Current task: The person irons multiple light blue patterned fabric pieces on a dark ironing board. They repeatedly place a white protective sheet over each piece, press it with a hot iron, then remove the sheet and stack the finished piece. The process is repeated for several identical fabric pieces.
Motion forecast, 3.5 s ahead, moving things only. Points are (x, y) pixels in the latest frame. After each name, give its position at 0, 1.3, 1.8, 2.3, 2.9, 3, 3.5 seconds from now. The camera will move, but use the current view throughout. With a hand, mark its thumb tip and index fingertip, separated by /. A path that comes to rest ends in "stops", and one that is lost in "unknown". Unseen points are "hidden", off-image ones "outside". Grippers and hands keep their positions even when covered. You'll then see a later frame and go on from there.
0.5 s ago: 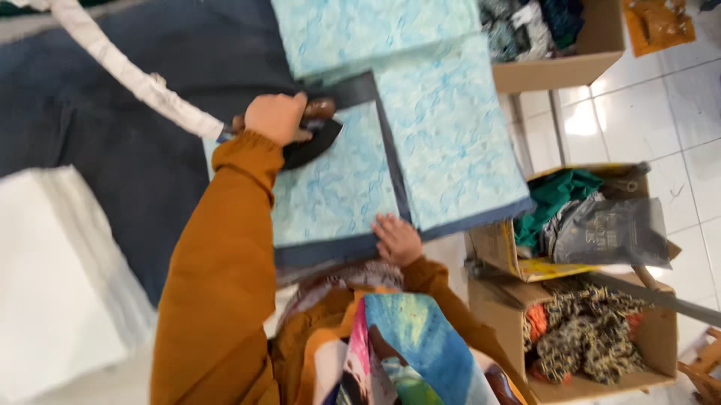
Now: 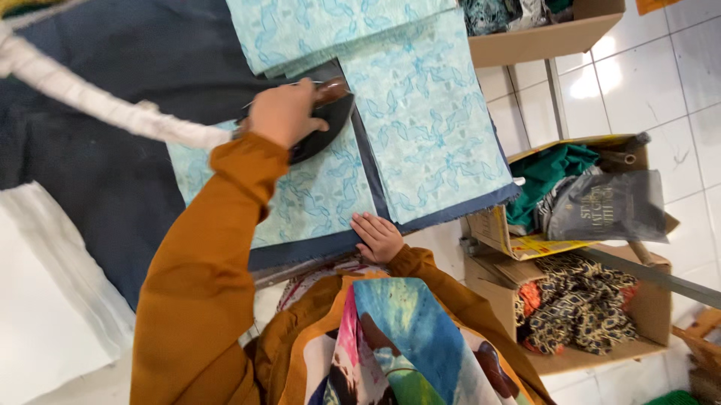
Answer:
black iron with wooden handle: (304, 121) (289, 246) (226, 216) (38, 193) (12, 183) stops
light blue patterned fabric piece: (282, 186) (282, 186) (282, 186) (261, 193) (226, 158) (211, 105) outside
left hand: (322, 133)/(303, 101) (313, 271)/(296, 238) (259, 229)/(237, 203) (70, 196)/(32, 186) (141, 268)/(93, 257) (155, 282)/(115, 273) (193, 325)/(161, 320)
right hand: (360, 246)/(354, 226) (487, 206)/(484, 196) (349, 256)/(341, 244) (345, 242)/(345, 231) (292, 145)/(305, 139) (302, 73)/(317, 76) outside

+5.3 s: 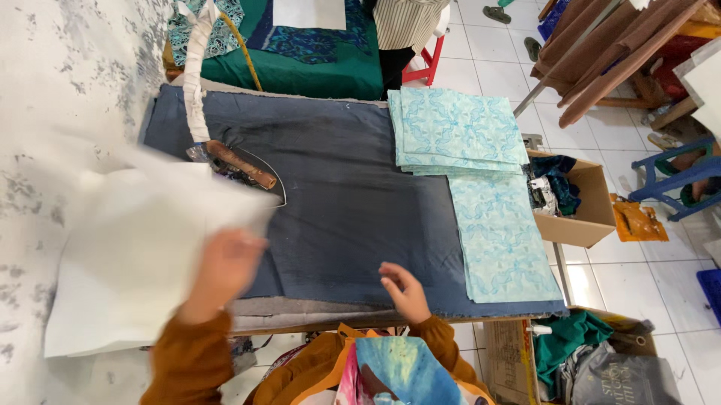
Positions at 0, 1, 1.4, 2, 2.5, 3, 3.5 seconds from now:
white rectangular sheet: (175, 225) (391, 208) (374, 223) stops
left hand: (259, 240)/(253, 239) (328, 189)/(321, 190) (314, 250)/(301, 237) (318, 287)/(309, 272) (338, 284)/(332, 272) (463, 277)/(464, 264) outside
right hand: (385, 282)/(385, 266) (439, 233)/(444, 231) (427, 257)/(446, 227) (472, 255)/(472, 254) (479, 242)/(479, 246) outside outside

